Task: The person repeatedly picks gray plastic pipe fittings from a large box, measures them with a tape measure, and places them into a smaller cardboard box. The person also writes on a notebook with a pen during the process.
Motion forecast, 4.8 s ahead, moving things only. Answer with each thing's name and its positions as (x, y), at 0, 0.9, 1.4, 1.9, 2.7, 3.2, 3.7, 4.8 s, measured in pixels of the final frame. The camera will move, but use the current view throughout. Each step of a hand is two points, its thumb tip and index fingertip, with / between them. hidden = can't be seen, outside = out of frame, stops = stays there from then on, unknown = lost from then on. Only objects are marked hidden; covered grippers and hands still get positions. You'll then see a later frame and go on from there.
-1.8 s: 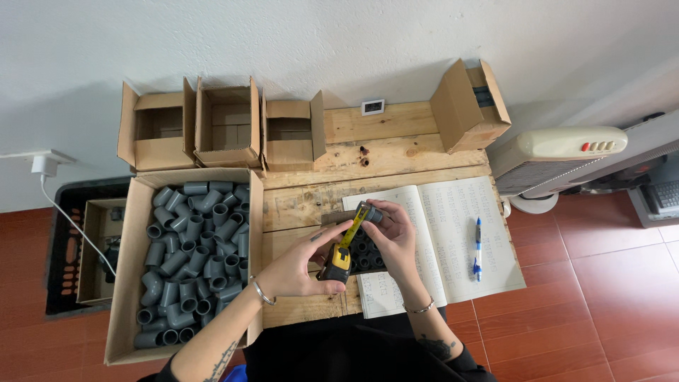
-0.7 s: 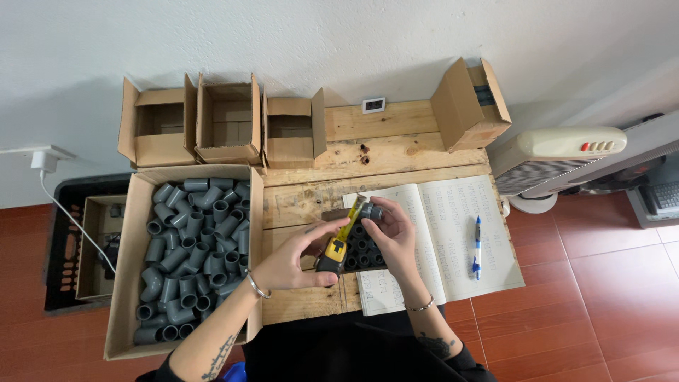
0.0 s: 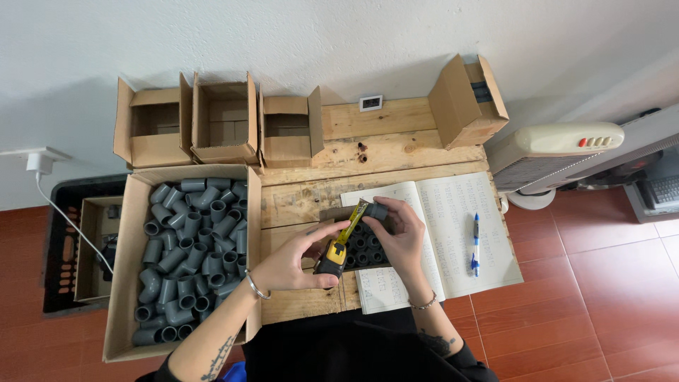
yellow and black tape measure: (333, 258) (335, 260) (334, 260) (299, 225) (285, 237) stops
gray pipe fitting: (377, 211) (374, 213) (373, 213) (391, 205) (392, 215) (387, 223) (388, 222) hidden
left hand: (340, 284)/(348, 225) (341, 285)/(349, 226) (340, 284)/(349, 226) (313, 238)/(303, 208) (319, 229)/(325, 210) (365, 236)/(361, 240) (368, 228)/(369, 231) (366, 230)/(368, 230)
right hand: (365, 219)/(377, 198) (365, 219)/(376, 203) (365, 220)/(377, 203) (389, 213)/(390, 194) (393, 219)/(391, 206) (388, 231)/(385, 219) (390, 232)/(387, 220) (392, 230)/(387, 226)

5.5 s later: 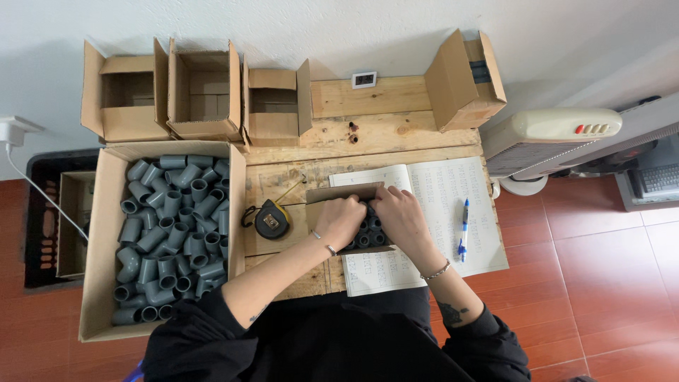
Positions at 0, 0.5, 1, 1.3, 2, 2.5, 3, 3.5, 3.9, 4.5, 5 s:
blue and white pen: (464, 229) (464, 229) (464, 218) (519, 244) (522, 269) (531, 273) (465, 229) (459, 225) stops
left hand: (351, 213)/(354, 213) (363, 210)/(364, 213) (363, 213)/(363, 210) (327, 215)/(338, 212) (319, 209)/(330, 207) (320, 212)/(330, 210) (319, 211)/(329, 209) (321, 214)/(331, 210) (332, 239)/(329, 222) (338, 248)/(338, 230) (334, 237)/(333, 220)
right hand: (381, 212)/(379, 209) (399, 211)/(396, 206) (460, 228)/(463, 208) (501, 243)/(517, 228) (507, 248)/(499, 257) (519, 253)/(507, 261) (470, 221)/(461, 215) (478, 226)/(466, 214) (412, 242)/(408, 224) (373, 242)/(378, 213) (377, 232)/(375, 220)

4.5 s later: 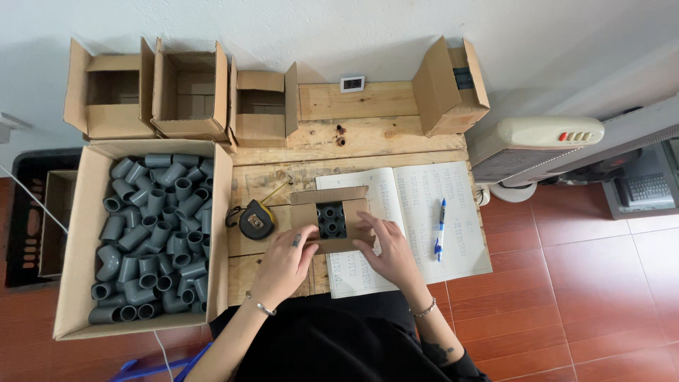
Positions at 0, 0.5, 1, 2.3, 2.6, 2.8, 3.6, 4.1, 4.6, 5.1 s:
small cardboard box of fittings: (332, 221) (335, 226) (334, 227) (401, 114) (399, 97) (397, 98) stops
small empty cardboard box: (263, 106) (263, 106) (263, 106) (263, 106) (263, 106) (263, 106) (265, 108) (323, 186) (332, 259) (332, 256)
left hand: (318, 248)/(318, 229) (315, 237)/(314, 219) (320, 257)/(314, 220) (286, 218)/(300, 185) (288, 223)/(300, 195) (287, 223)/(299, 197) (292, 222)/(291, 212) (298, 277)/(289, 269) (327, 280)/(297, 276) (332, 266)/(318, 242)
right hand: (352, 242)/(358, 213) (357, 232)/(356, 220) (352, 255)/(348, 225) (379, 139)/(415, 125) (381, 122)/(413, 102) (379, 123)/(413, 100) (302, 119)/(303, 123) (382, 176)/(386, 197) (346, 220)/(361, 213) (362, 253)/(353, 238)

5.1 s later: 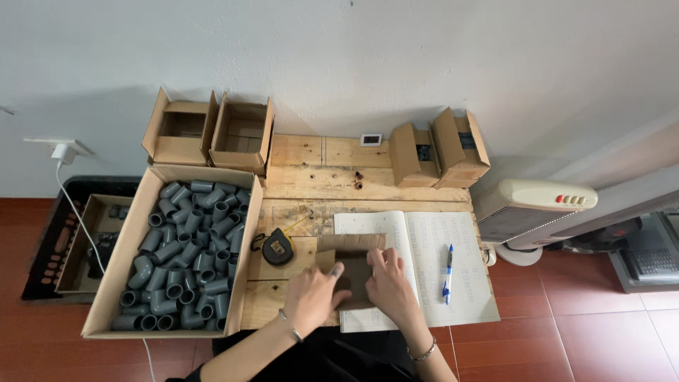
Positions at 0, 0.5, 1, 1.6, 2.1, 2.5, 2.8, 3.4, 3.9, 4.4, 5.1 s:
yellow and black tape measure: (277, 247) (277, 247) (277, 247) (277, 247) (277, 247) (277, 247) (277, 247) (277, 247) (282, 247) (298, 230) (319, 273)
small empty cardboard box: (353, 276) (351, 261) (352, 273) (350, 255) (344, 253) stops
gray elbow pipe fitting: hidden hidden hidden hidden hidden hidden hidden (285, 254) (347, 237) (352, 236) (360, 234)
left hand: (349, 292)/(338, 268) (308, 275)/(311, 249) (337, 314)/(309, 249) (329, 271)/(322, 242) (214, 248)/(213, 238) (208, 260)/(204, 257) (210, 264)/(209, 263) (283, 258)/(274, 255) (282, 278)/(288, 243) (312, 243)/(301, 216) (318, 299)/(333, 250)
right hand: (378, 282)/(370, 267) (401, 263)/(392, 251) (374, 292)/(392, 244) (392, 259)/(393, 238) (410, 258)/(407, 244) (389, 246)/(383, 234) (373, 243)/(366, 230) (311, 260)/(304, 240) (344, 243)/(348, 229) (347, 244)/(354, 229) (356, 239)/(359, 221)

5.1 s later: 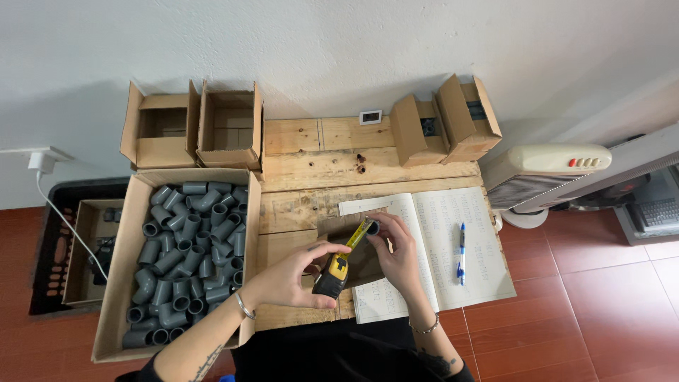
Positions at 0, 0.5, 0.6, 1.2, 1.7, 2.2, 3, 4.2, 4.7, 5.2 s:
left hand: (336, 308)/(346, 251) (337, 310)/(348, 254) (336, 309)/(348, 253) (336, 308)/(349, 253) (336, 309)/(349, 251) (339, 311)/(354, 256) (340, 311)/(354, 256) (342, 314)/(357, 260) (342, 314)/(357, 260) (342, 308)/(354, 250)
right hand: (368, 233)/(370, 215) (367, 233)/(369, 216) (367, 233)/(369, 217) (366, 233)/(368, 215) (366, 232)/(368, 215) (375, 231)/(370, 215) (375, 230)/(371, 215) (386, 224)/(377, 214) (386, 225)/(378, 214) (379, 229)/(386, 223)

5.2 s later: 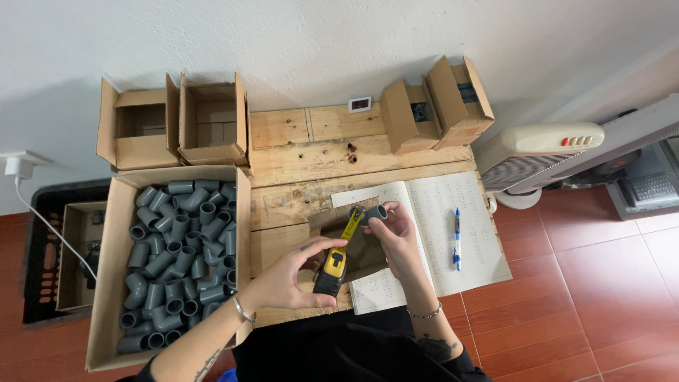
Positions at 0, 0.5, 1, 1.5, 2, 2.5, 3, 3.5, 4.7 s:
gray elbow pipe fitting: (375, 214) (353, 224) (355, 224) (354, 224) (354, 224) (365, 211) (361, 214) (360, 213) (368, 220)
left hand: (337, 304)/(348, 245) (339, 310)/(352, 248) (340, 311)/(353, 250) (340, 310)/(353, 250) (339, 310)/(353, 249) (341, 304)/(344, 231) (344, 302)/(345, 232) (344, 299)/(345, 230) (341, 310)/(346, 238)
right hand: (373, 220)/(380, 214) (366, 235)/(361, 219) (370, 231)/(362, 219) (370, 232)/(360, 220) (371, 231)/(361, 219) (371, 221)/(367, 209) (363, 226)/(362, 213) (362, 226)/(361, 213) (387, 209)/(365, 218)

